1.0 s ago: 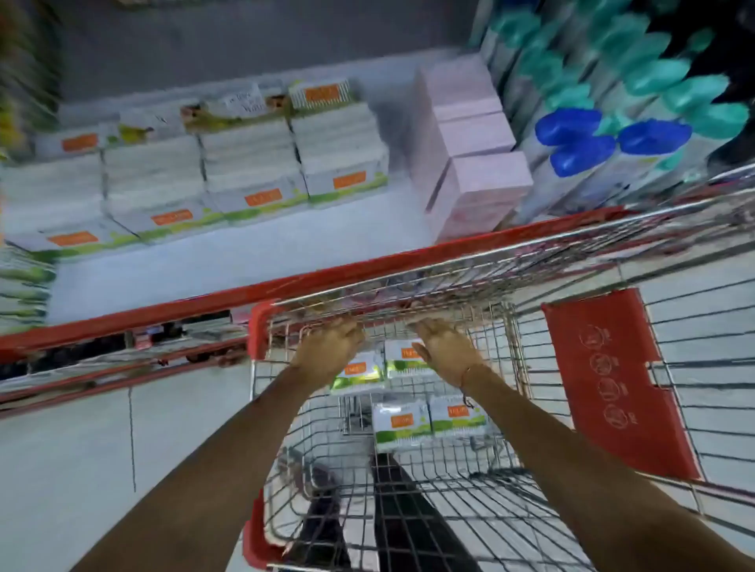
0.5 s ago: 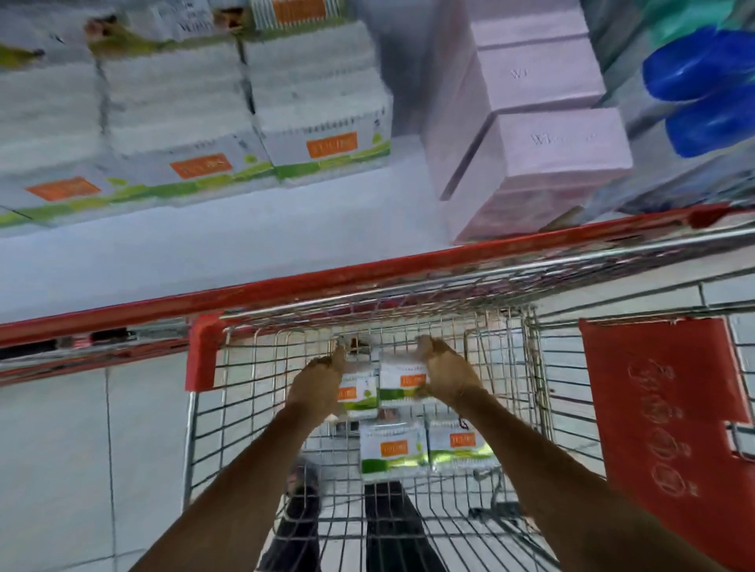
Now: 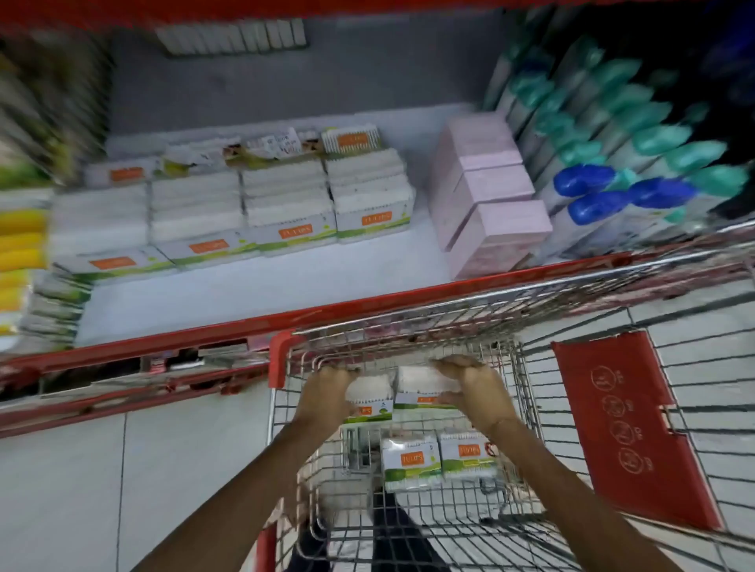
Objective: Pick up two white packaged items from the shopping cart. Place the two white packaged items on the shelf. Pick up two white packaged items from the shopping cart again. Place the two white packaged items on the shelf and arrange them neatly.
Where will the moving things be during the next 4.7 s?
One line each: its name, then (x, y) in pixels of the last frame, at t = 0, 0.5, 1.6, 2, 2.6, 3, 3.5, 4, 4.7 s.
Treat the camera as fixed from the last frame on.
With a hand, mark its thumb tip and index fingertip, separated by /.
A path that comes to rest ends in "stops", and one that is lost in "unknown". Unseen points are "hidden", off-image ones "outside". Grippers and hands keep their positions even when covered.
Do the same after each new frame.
white cotton swab pack with orange label: (366, 397) (259, 334) (114, 307) (65, 317) (83, 315) stops
white cotton swab pack with orange label: (425, 388) (360, 319) (225, 289) (215, 291) (205, 295) stops
white cotton swab pack with orange label: (410, 461) (410, 461) (410, 461) (410, 461) (410, 461) (414, 458) (413, 459) (373, 392) (333, 272)
white cotton swab pack with orange label: (468, 454) (468, 454) (468, 454) (468, 454) (468, 454) (461, 457) (459, 459) (442, 382) (404, 259)
left hand: (360, 407)/(357, 371) (255, 357)/(251, 284) (98, 335)/(93, 273) (145, 321)/(133, 269) (400, 368)/(398, 367) (414, 444)/(407, 422) (408, 457)/(407, 426) (370, 410)/(371, 366) (312, 290)/(328, 233)
right hand: (432, 400)/(430, 358) (363, 340)/(366, 277) (210, 309)/(197, 256) (210, 304)/(211, 266) (431, 390)/(426, 384) (466, 448)/(460, 411) (462, 460)/(460, 424) (447, 412)/(451, 367) (418, 275)/(410, 225)

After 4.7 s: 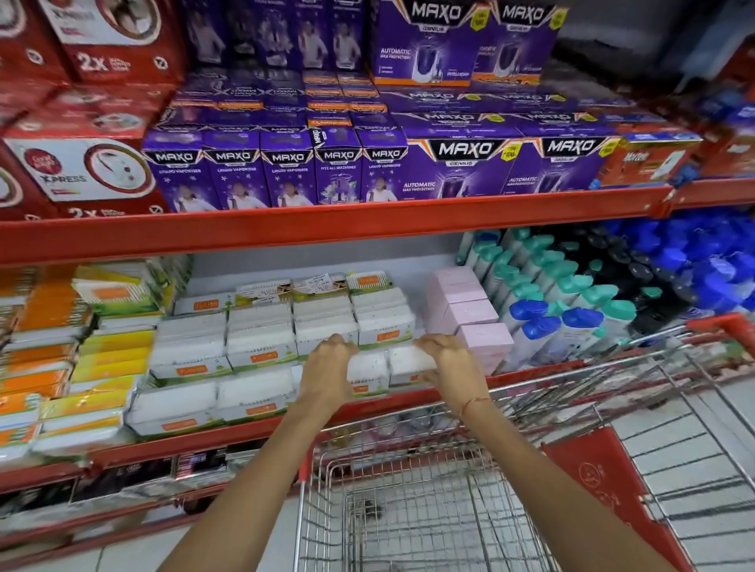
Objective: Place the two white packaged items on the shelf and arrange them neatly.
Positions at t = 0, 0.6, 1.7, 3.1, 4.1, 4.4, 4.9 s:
white cotton swab pack with orange label: (172, 409) (172, 409) (180, 380) (184, 381) (197, 378) (198, 374) (182, 379)
white cotton swab pack with orange label: (255, 395) (255, 395) (264, 367) (259, 369) (252, 370) stops
white cotton swab pack with orange label: (360, 374) (342, 381) (342, 381) (333, 356) stops
white cotton swab pack with orange label: (412, 364) (412, 368) (412, 368) (394, 343) (384, 341) stops
left hand: (345, 388)/(357, 346) (289, 383)/(281, 382) (187, 374)/(196, 388) (325, 350)/(324, 368) (219, 383)/(196, 325) (226, 397)/(199, 309) (361, 370)/(333, 293)
right hand: (423, 376)/(415, 340) (369, 378)/(370, 369) (265, 370)/(271, 371) (393, 339)/(391, 358) (241, 381)/(255, 305) (239, 388)/(258, 301) (371, 367)/(375, 285)

